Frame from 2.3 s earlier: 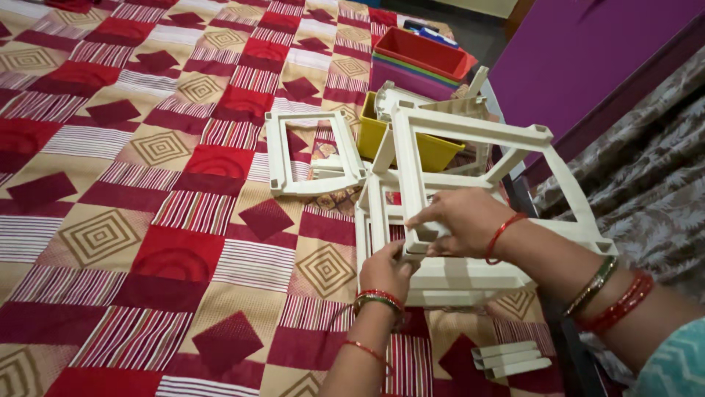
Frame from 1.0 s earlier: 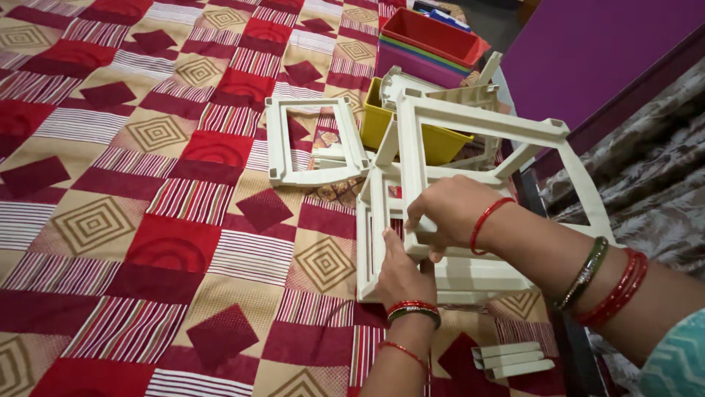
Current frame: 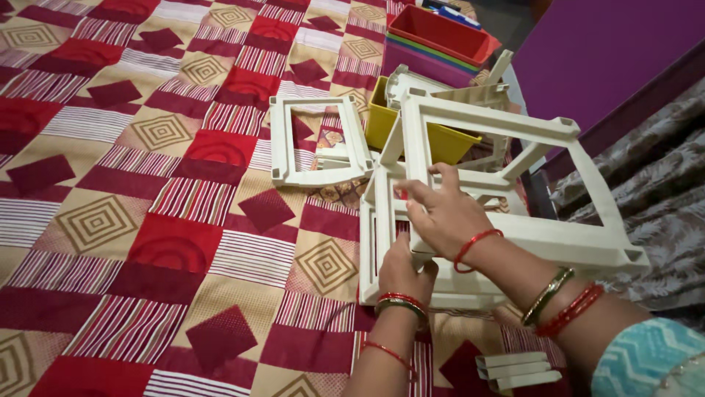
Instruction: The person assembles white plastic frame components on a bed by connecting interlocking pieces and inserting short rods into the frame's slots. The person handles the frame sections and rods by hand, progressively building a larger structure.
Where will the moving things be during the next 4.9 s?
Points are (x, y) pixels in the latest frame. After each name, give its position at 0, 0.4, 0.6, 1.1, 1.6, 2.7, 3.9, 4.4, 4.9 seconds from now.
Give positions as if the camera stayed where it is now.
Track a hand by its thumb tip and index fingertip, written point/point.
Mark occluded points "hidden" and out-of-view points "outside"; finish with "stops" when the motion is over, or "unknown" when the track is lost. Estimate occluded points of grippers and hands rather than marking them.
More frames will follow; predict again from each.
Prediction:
white plastic rack frame: (496, 198) (491, 190) (493, 187) (491, 187) (470, 176) (475, 164) (477, 169) (484, 148) (499, 182)
left hand: (432, 263)/(412, 248) (428, 261)/(408, 245) (428, 261)/(407, 247) (420, 263)/(408, 223) (388, 134)/(376, 107) (395, 135)/(394, 124) (385, 134)/(389, 126) (379, 214)/(391, 188) (427, 272)/(411, 238)
right hand: (415, 208)/(403, 188) (407, 213)/(397, 205) (404, 211)/(396, 199) (402, 205)/(396, 170) (394, 107)/(405, 73) (395, 107)/(402, 99) (389, 101)/(395, 105) (394, 134)/(401, 118) (428, 260)/(402, 207)

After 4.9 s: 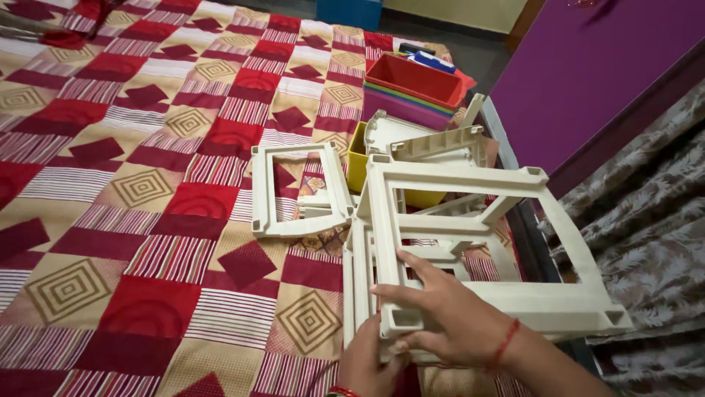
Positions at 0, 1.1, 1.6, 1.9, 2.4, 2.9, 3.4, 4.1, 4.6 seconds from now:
white plastic rack frame: (474, 254) (470, 248) (461, 251) (456, 250) (459, 254) (459, 249) (456, 260) (427, 242) (427, 242)
left hand: (409, 348)/(390, 310) (396, 357)/(378, 319) (391, 299)/(395, 309) (385, 301)/(388, 305) (383, 305)/(388, 309) (385, 304)/(368, 294) (415, 318)/(391, 280) outside outside
right hand: (403, 349)/(373, 291) (402, 349)/(372, 291) (445, 369)/(423, 286) (447, 370)/(421, 282) (445, 375)/(417, 281) (439, 382)/(425, 290) (466, 391)/(472, 298) outside outside

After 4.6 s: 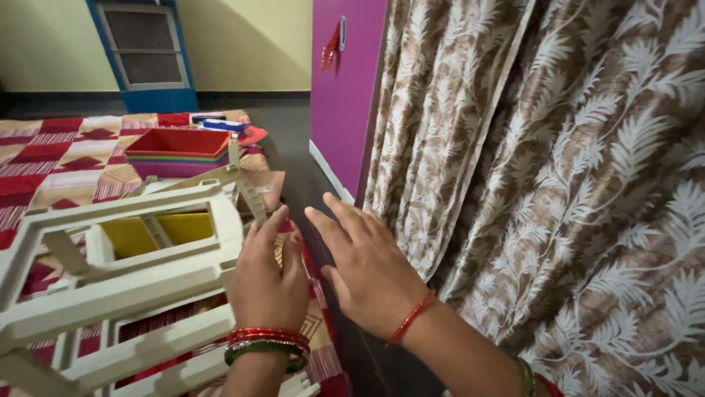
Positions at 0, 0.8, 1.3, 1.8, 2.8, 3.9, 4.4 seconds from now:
left hand: (291, 234)/(283, 206) (388, 185)/(386, 155) (396, 169)/(392, 138) (399, 170)/(391, 140) (320, 145)/(302, 118) (288, 175)/(266, 180) (282, 228)/(260, 241)
right hand: (325, 269)/(313, 206) (425, 192)/(415, 146) (429, 164)/(416, 125) (425, 156)/(411, 124) (336, 128)/(316, 105) (306, 176)/(279, 151) (301, 221)/(271, 208)

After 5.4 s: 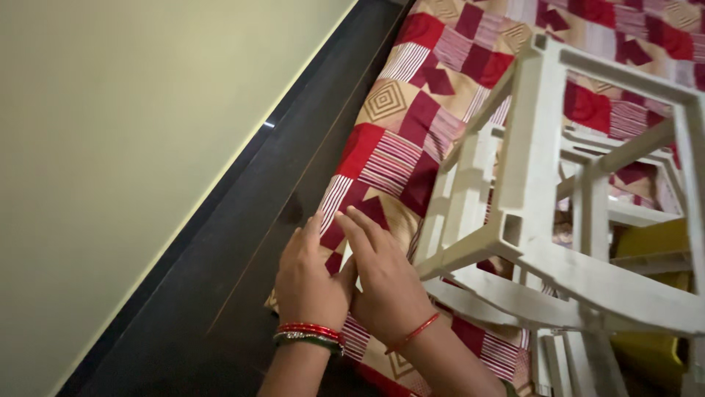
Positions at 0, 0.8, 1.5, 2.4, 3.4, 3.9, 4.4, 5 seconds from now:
white plastic rack frame: (573, 210) (573, 210) (573, 210) (573, 210) (573, 210) (573, 210) (600, 218) (601, 225)
short white plastic rod: hidden (334, 234) (336, 248) (330, 217) (585, 266) (639, 301) (593, 262) (555, 241)
left hand: (355, 259)/(315, 213) (341, 250)/(316, 229) (327, 267)/(325, 263) (320, 248)/(313, 233) (492, 268)/(499, 237) (515, 312)/(524, 246) (509, 296)/(511, 247) (502, 289)/(501, 245)
right hand: (354, 274)/(340, 214) (342, 253)/(335, 219) (341, 280)/(335, 253) (327, 243)/(343, 203) (544, 277)/(638, 185) (647, 284)/outside (585, 253)/outside (542, 245)/(623, 192)

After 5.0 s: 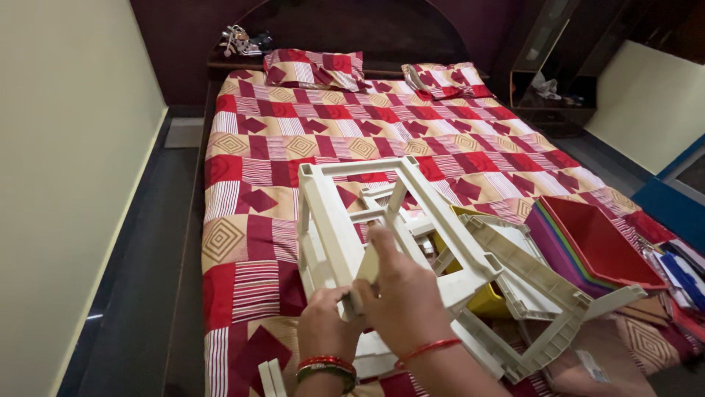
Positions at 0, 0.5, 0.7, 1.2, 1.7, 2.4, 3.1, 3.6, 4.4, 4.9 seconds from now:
short white plastic rod: (365, 273) (364, 274) (361, 275) (359, 269) (366, 263) (367, 263) (390, 270) stops
short white plastic rod: (266, 379) (266, 379) (266, 379) (266, 379) (266, 379) (266, 379) (266, 379) (266, 379) (266, 379) (256, 393)
left hand: (368, 317)/(349, 289) (370, 316)/(331, 275) (365, 310)/(346, 285) (365, 307)/(347, 290) (392, 287)/(361, 246) (389, 284)/(354, 255) (325, 332)/(319, 295) (272, 363)/(261, 333) outside/(245, 392) outside/(255, 389)
right hand: (360, 282)/(372, 232) (355, 284)/(370, 234) (355, 285)/(368, 235) (354, 284)/(370, 234) (384, 271)/(379, 248) (378, 279)/(376, 256) (346, 338)/(339, 314) (292, 365)/(281, 341) outside/(249, 378) outside/(252, 382)

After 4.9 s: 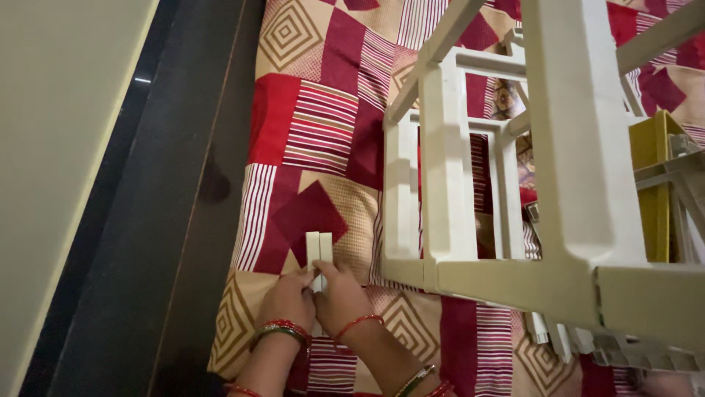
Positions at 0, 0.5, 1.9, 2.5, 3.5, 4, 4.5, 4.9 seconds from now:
white plastic rack frame: (540, 176) (540, 176) (540, 176) (540, 176) (540, 176) (540, 176) (478, 141) (477, 139)
short white plastic rod: (313, 256) (305, 257) (479, 361) hidden hidden hidden outside outside
left hand: (306, 287)/(316, 267) (303, 290)/(303, 267) (464, 352)/(448, 249) unknown
right hand: (320, 292)/(316, 260) (316, 290)/(316, 271) outside/(701, 306) unknown

